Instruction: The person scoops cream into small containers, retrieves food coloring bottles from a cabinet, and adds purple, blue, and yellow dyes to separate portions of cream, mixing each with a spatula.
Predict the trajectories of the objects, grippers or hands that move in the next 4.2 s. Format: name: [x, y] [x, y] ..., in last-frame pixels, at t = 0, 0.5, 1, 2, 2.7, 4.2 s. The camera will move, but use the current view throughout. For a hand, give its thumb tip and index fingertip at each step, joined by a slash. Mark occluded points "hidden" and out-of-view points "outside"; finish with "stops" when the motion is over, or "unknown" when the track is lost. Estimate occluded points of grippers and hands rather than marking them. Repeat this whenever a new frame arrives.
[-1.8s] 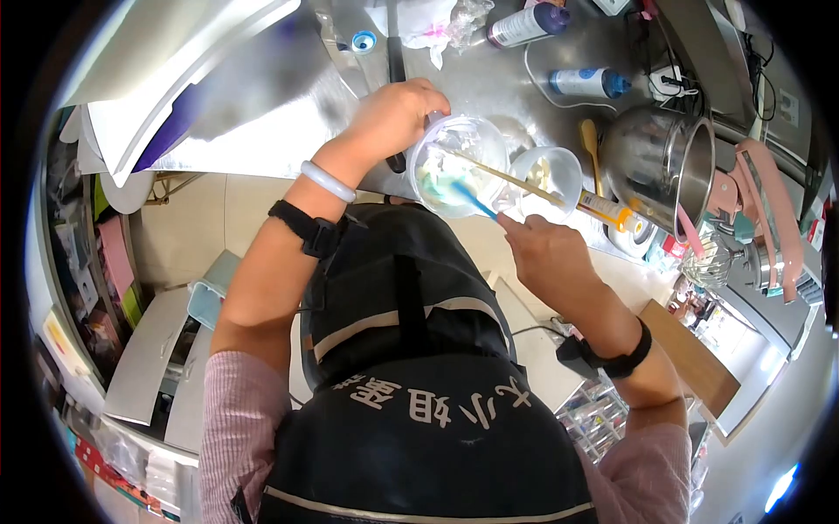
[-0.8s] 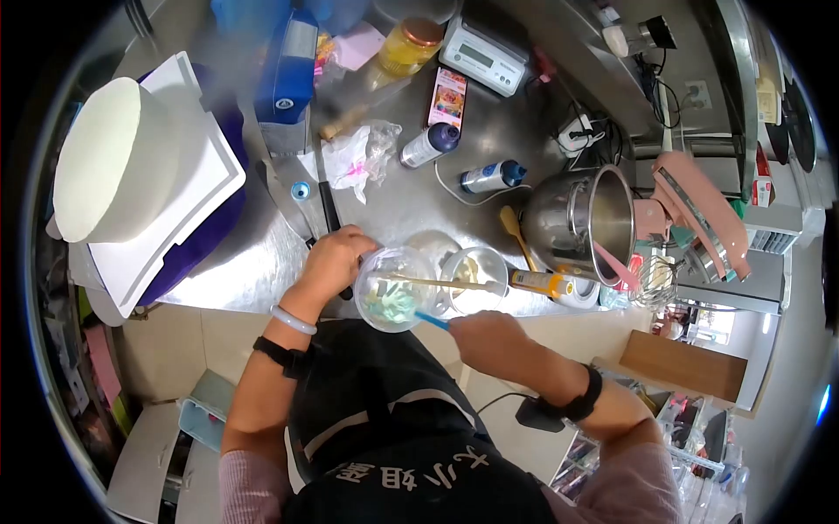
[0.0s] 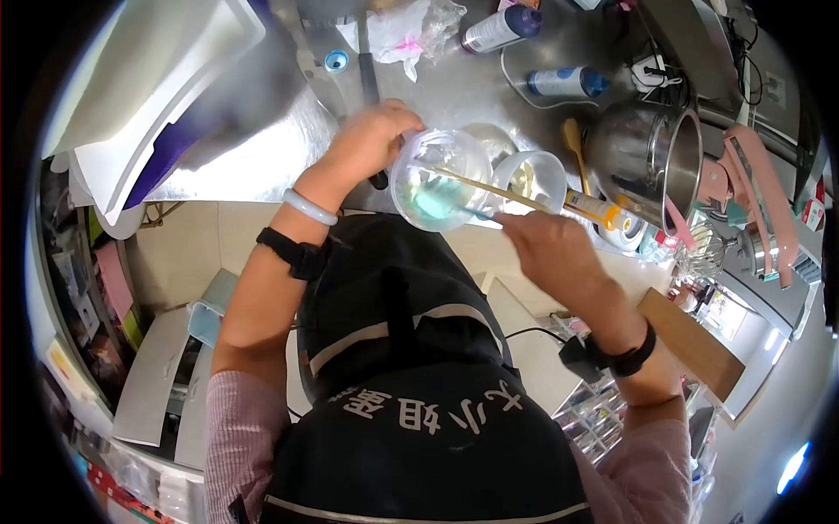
blue spatula: [477, 214] [481, 213] [485, 208] [470, 206] [478, 213] [489, 228]

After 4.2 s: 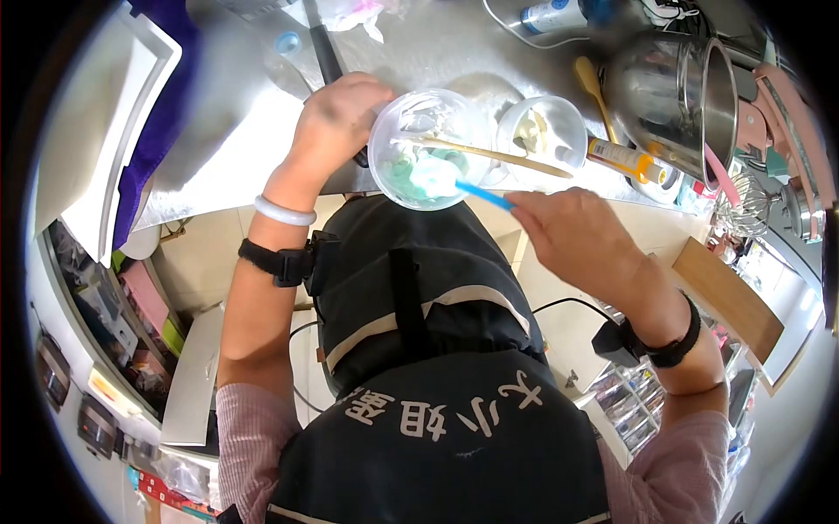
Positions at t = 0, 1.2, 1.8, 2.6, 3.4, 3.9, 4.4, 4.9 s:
blue spatula: [490, 198] [472, 184] [472, 197] [467, 176] [454, 196] [475, 189] [474, 187] [492, 172]
right hand: [518, 208]/[515, 200] [517, 227]/[499, 203] [507, 227]/[489, 203] [521, 208]/[491, 186] [517, 221]/[492, 199] [528, 211]/[501, 186] [520, 203]/[505, 188] [545, 200]/[522, 180]

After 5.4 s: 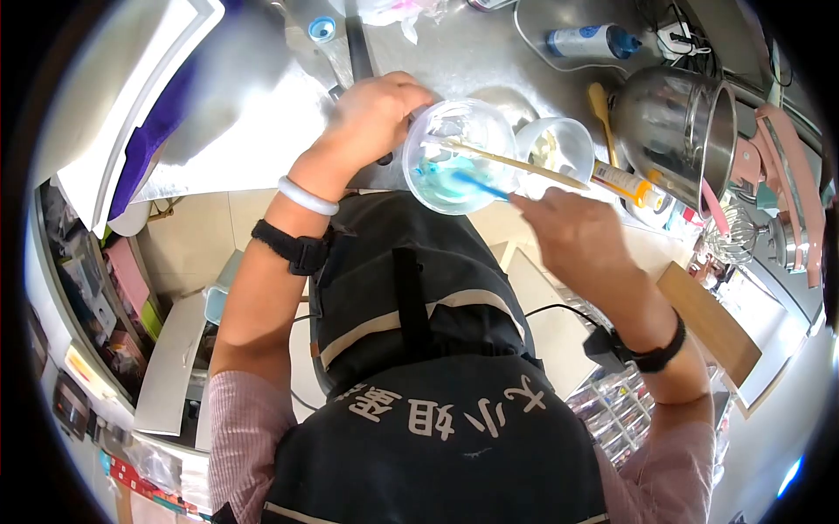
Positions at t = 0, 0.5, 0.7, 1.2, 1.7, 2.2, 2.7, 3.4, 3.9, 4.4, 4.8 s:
clear plastic jug of blue-tinted cream: [460, 156] [459, 157] [459, 157] [459, 158] [459, 157] [459, 163] [459, 159] [455, 152] [439, 145] [435, 135] [416, 119]
blue spatula: [490, 190] [503, 208] [499, 204] [499, 200] [489, 196] [501, 211] [495, 199] [559, 238] [533, 190] [532, 158] [497, 143]
pale yellow cream-coated spatula: [514, 162] [513, 167] [512, 168] [512, 168] [512, 167] [512, 172] [513, 161] [517, 156] [506, 162] [494, 143] [466, 126]
right hand: [542, 221]/[520, 202] [535, 229]/[522, 219] [547, 238]/[528, 217] [544, 221]/[527, 203] [528, 223]/[511, 204] [539, 228]/[530, 213] [541, 222]/[524, 206] [616, 274]/[596, 250] [587, 204]/[576, 180] [584, 167]/[574, 155] [551, 165]/[543, 142]

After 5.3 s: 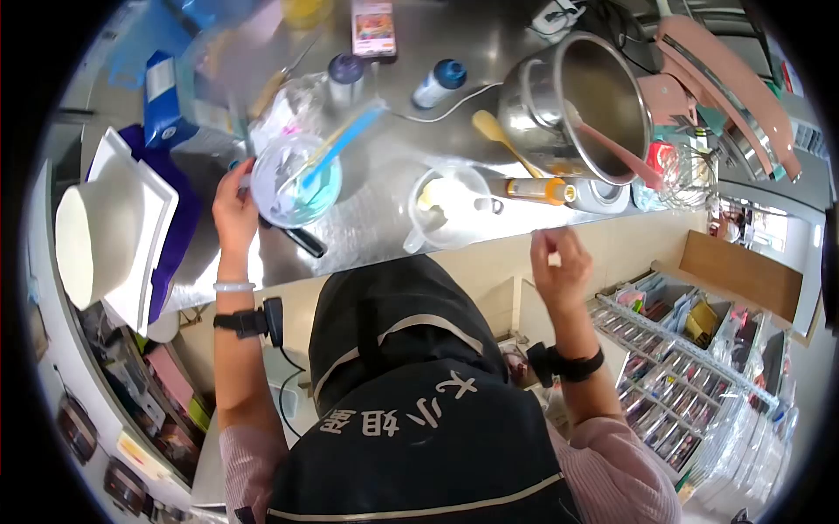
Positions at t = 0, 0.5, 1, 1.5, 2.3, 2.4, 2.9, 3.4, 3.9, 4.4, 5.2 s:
clear plastic jug of white cream: [450, 206] [450, 206] [454, 201] [451, 211] [446, 201] [445, 202] [447, 200] [447, 199] [447, 202] [460, 189] [460, 189]
golden yellow spatula: [509, 145] [522, 156] [535, 167] [547, 178] [647, 129] [628, 118] [592, 116] [617, 176] [484, 205] [492, 210] [492, 210]
orange-yellow food coloring bottle: [540, 190] [540, 190] [540, 190] [540, 190] [540, 190] [540, 190] [540, 190] [540, 190] [540, 190] [590, 214] [490, 281]
left hand: [250, 185]/[250, 157] [392, 256]/[391, 236] [416, 235]/[420, 252] [403, 241]/[407, 259] [403, 228]/[402, 242] [402, 228]/[401, 241] [405, 228]/[403, 242] [404, 227]/[402, 241] [406, 227]/[402, 244] [408, 238]/[399, 210] [479, 310]/[483, 266]
right hand: [538, 231]/[544, 237] [656, 208]/[657, 204] [535, 183]/[538, 171] [558, 206]/[564, 187] [652, 167]/[648, 151] [634, 148]/[630, 136] [595, 128]/[592, 134] [599, 230]/[600, 208] [509, 236]/[516, 220] [576, 216]/[608, 203] [542, 269]/[536, 237]

